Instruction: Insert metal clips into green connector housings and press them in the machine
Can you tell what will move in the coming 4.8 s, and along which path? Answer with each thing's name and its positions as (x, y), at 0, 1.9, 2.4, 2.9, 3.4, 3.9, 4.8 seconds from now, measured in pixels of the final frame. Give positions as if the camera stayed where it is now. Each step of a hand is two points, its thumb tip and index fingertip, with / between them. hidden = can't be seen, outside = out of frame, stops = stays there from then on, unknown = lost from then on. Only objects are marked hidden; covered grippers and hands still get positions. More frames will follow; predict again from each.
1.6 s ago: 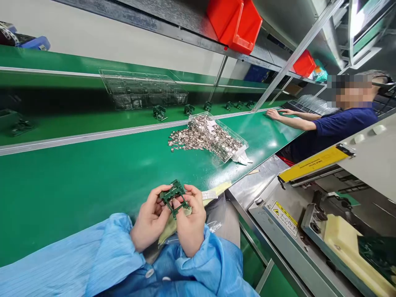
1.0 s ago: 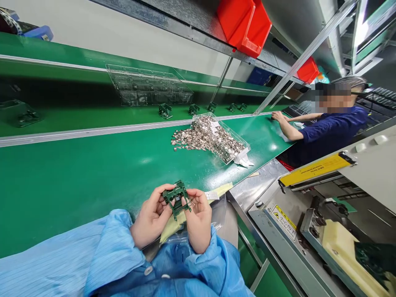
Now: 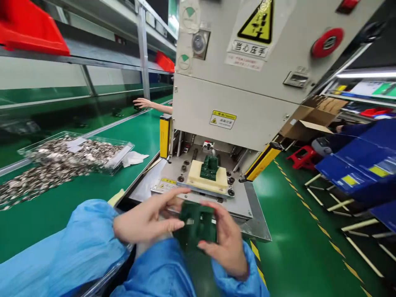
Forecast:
green connector housing: (210, 167) (159, 201) outside outside outside stops
left hand: (181, 213)/(190, 186) (143, 200)/(154, 188) outside outside unknown

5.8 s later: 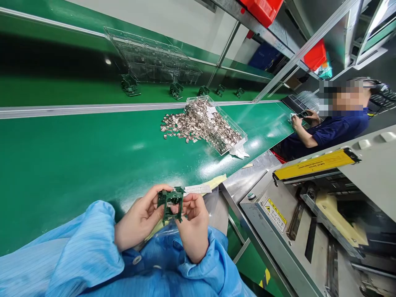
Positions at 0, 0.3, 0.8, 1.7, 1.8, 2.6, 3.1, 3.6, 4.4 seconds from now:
green connector housing: (171, 204) (169, 205) (172, 212) (182, 220) (183, 220) (207, 178) (199, 177) (188, 164) (205, 179)
strip of metal clips: (198, 189) (198, 189) (198, 189) (198, 189) (198, 189) (201, 195) (196, 195) (190, 192) (193, 203)
left hand: (167, 204)/(172, 190) (165, 207)/(170, 192) (167, 214)/(173, 198) (179, 220)/(184, 205) (179, 222)/(184, 205) (206, 182)/(205, 168) (202, 180)/(196, 166) (195, 168)/(184, 157) (198, 181)/(203, 169)
right hand: (173, 207)/(183, 202) (174, 207)/(183, 203) (174, 214)/(188, 215) (185, 223)/(197, 226) (185, 224)/(196, 228) (211, 197)/(201, 206) (208, 200)/(201, 208) (202, 203)/(197, 194) (204, 200)/(197, 213)

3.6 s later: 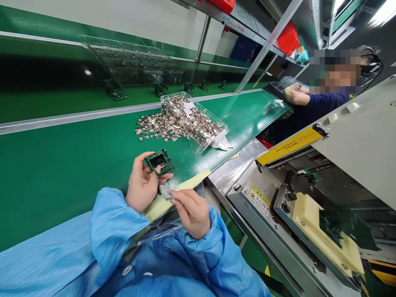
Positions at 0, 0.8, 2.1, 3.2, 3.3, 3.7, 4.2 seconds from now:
green connector housing: (159, 163) (183, 177) (153, 197) (159, 200) (159, 200) (168, 210) (302, 269)
strip of metal clips: (167, 192) (178, 203) (164, 192) (156, 186) stops
left hand: (166, 167)/(155, 156) (176, 180)/(180, 167) (151, 199)/(150, 184) (156, 204)/(154, 188) (156, 205)/(154, 189) (165, 213)/(165, 196) (285, 252)/(283, 216)
right hand: (177, 202)/(170, 193) (186, 198)/(181, 212) (171, 207)/(173, 207) (161, 198)/(162, 204) (162, 200)/(166, 204) (172, 209)/(184, 202) (315, 296)/(319, 247)

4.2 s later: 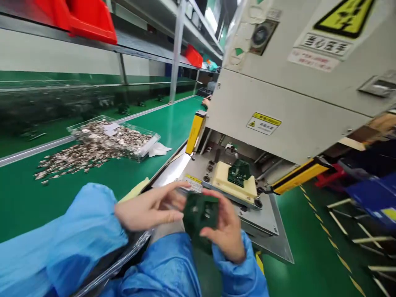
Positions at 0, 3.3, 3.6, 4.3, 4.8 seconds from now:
green connector housing: hidden outside outside outside (9, 281)
left hand: (184, 209)/(191, 184) outside outside (10, 296)/outside outside/(5, 266)

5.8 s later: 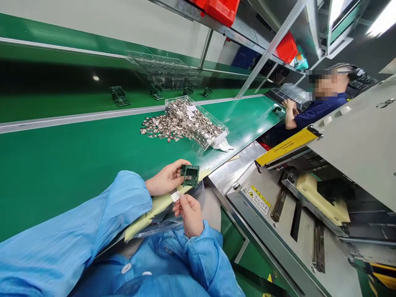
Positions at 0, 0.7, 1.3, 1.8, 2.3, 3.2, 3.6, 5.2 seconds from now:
green connector housing: (337, 191) (337, 191) (337, 191) (337, 191) (337, 191) (337, 191) (337, 191) (213, 153)
green connector housing: (190, 175) (195, 173) (195, 174) (195, 167) (178, 188) (199, 208) outside hidden
strip of metal clips: (176, 196) (175, 196) (173, 197) (175, 180) stops
left hand: (191, 180)/(192, 168) (196, 183)/(200, 168) (195, 182)/(198, 169) (194, 177)/(195, 164) (175, 191)/(177, 179) (193, 211)/(200, 193) (348, 247)/(347, 208) (208, 165)/(217, 148)
right hand: (183, 193)/(175, 203) (186, 197)/(171, 207) (178, 201)/(170, 214) (175, 204)/(181, 215) (184, 194)/(182, 192) (197, 230)/(214, 190) outside unknown

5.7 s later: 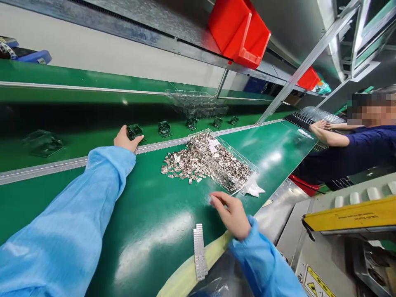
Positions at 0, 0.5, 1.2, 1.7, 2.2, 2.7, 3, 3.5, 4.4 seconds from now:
green connector housing: (134, 132) (146, 130) stops
green connector housing: (43, 144) (50, 138) (100, 240) (134, 272) outside outside outside (208, 227) (229, 244)
strip of metal clips: (200, 251) (200, 251) (200, 251) (200, 251) (200, 251) (200, 251) (200, 251) (199, 264) hidden
left hand: (143, 136)/(127, 127) (52, 142)/(38, 134) (89, 260)/(84, 201) outside/(135, 253) outside/(148, 274) outside/(147, 276) outside/(153, 288) (207, 237)/(206, 218) (226, 254)/(225, 232)
right hand: (212, 196)/(207, 196) (191, 179)/(193, 182) outside outside outside outside/(162, 292) outside (217, 273)/(202, 280) (205, 283)/(197, 296)

